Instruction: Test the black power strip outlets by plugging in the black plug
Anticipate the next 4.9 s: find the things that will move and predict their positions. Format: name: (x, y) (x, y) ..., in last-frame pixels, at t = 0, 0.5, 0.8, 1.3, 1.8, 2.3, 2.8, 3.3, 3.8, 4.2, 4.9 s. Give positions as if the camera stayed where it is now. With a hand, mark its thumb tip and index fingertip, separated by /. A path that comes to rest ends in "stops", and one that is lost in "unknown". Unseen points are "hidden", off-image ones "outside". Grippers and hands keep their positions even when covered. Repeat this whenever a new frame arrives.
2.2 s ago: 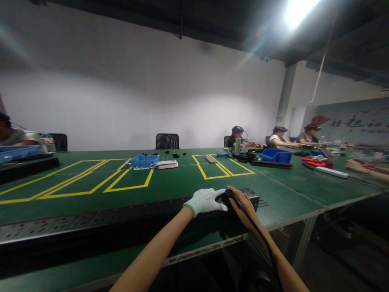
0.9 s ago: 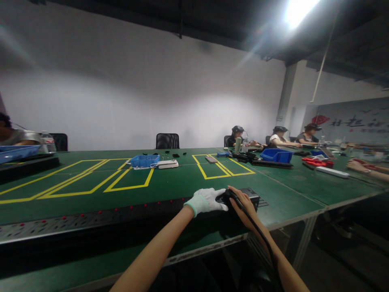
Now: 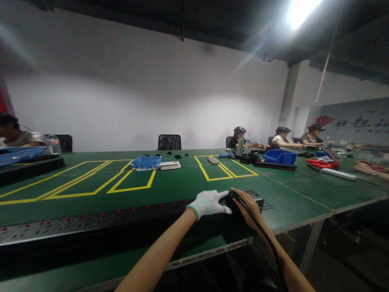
black plug with cable: (230, 198) (230, 197) (230, 197) (231, 198) (229, 198) (226, 197) (289, 108) (219, 190) (220, 197) stops
right hand: (235, 198)/(232, 189) (235, 197)/(232, 190) (236, 198)/(232, 190) (241, 195)/(235, 190) (225, 198)/(231, 194) (228, 195)/(231, 194) (283, 101)/(282, 105) (215, 192)/(219, 189) (218, 196)/(222, 192) (215, 198)/(218, 190) (225, 183)/(226, 187)

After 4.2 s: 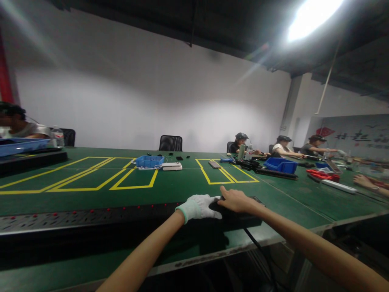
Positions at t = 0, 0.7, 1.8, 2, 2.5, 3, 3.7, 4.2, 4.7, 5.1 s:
right hand: (219, 201)/(221, 194) (228, 188)/(229, 192) (222, 198)/(224, 198) stops

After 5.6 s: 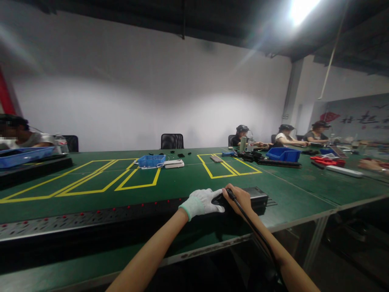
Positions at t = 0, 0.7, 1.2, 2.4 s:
black plug with cable: (227, 194) (227, 194) (227, 194) (218, 192)
left hand: (226, 210)/(221, 192) (226, 210)/(221, 192) (226, 210)/(221, 191) (219, 208)/(212, 194)
right hand: (225, 189)/(227, 192) (225, 189)/(227, 192) (225, 189)/(226, 192) (214, 186)/(217, 188)

